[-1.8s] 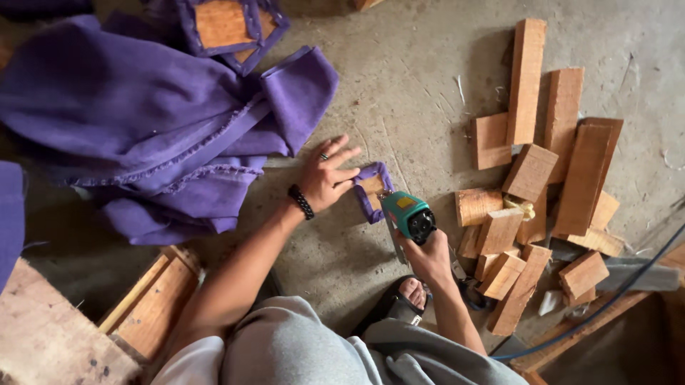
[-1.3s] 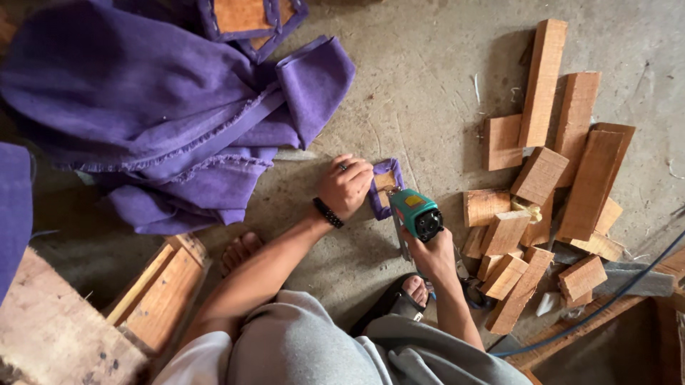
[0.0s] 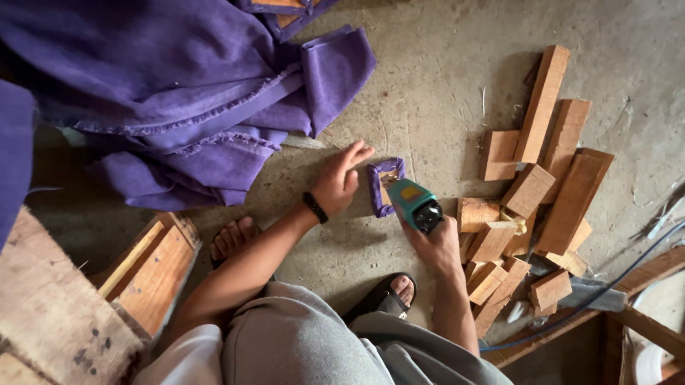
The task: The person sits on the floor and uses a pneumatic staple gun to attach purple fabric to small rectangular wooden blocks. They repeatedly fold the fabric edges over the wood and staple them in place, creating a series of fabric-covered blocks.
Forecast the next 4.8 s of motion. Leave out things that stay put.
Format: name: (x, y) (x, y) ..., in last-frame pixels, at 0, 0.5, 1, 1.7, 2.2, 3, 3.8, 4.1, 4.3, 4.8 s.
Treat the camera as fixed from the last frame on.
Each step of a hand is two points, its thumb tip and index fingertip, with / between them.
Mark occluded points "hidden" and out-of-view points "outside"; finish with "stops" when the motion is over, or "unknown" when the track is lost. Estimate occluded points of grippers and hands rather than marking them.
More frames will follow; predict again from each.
teal pneumatic staple gun: (414, 205) (430, 222) (354, 226) (334, 220) stops
small wooden block wrapped in purple fabric: (386, 186) (386, 186) (321, 50) hidden hidden hidden hidden hidden hidden hidden
large purple fabric piece: (187, 91) (187, 91) (187, 91) (126, 28) (266, 76) (335, 130) (322, 125) (322, 117) (313, 122) (294, 101)
left hand: (355, 169)/(362, 139) (361, 178)/(365, 139) (317, 67)/outside (262, 68)/(261, 51) (318, 121)/(323, 110) (318, 135)/(327, 119) (364, 139)/(365, 124) (351, 141)/(349, 127) (349, 140)/(346, 122) (361, 161)/(364, 143)
right hand: (404, 222)/(409, 219) (420, 243)/(430, 235) (359, 243)/(357, 223) (384, 236)/(388, 212) (385, 179)/(391, 150) (364, 163)/(366, 160) (361, 165)/(367, 160) (552, 172)/(579, 132) unknown

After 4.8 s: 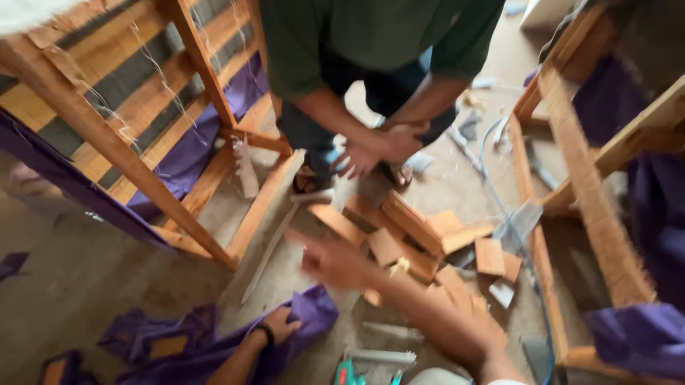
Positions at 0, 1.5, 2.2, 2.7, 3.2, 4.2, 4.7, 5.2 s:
large purple fabric piece: (246, 348) (173, 340) (182, 241) (171, 327) (199, 360) (195, 340) (186, 321) (190, 314)
left hand: (308, 329)/(302, 317) (97, 351)/(102, 333) outside outside outside (263, 352)/(259, 346) (248, 284)/(247, 274) (257, 254)/(259, 244)
right hand: (308, 281)/(297, 240) (371, 200)/(362, 194) (452, 171)/(446, 164) (410, 323)/(401, 319) (387, 297)/(387, 297) (343, 296)/(346, 297) (330, 231)/(336, 227) (313, 226)/(309, 223)

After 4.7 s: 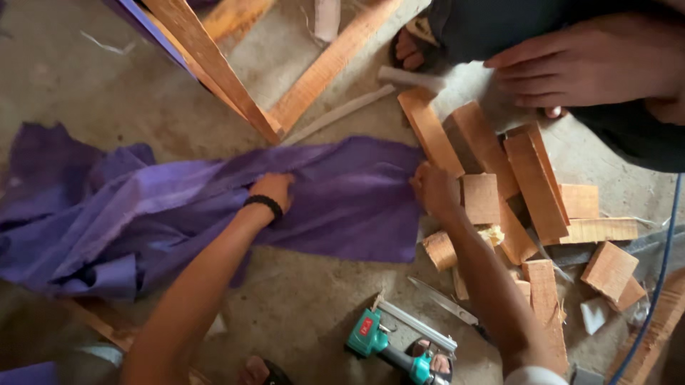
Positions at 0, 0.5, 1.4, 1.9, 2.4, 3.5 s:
large purple fabric piece: (209, 209) (215, 203) (228, 220) (201, 236) (237, 198) (224, 256)
left hand: (288, 193)/(291, 181) (311, 165)/(316, 153) (304, 227)/(310, 212) (259, 303)/(275, 282) (24, 152)/(31, 152) (272, 264)/(287, 247)
right hand: (409, 177)/(419, 176) (390, 161)/(387, 154) (402, 276)/(392, 269) outside/(441, 383) (618, 248)/(608, 230) (413, 325)/(398, 318)

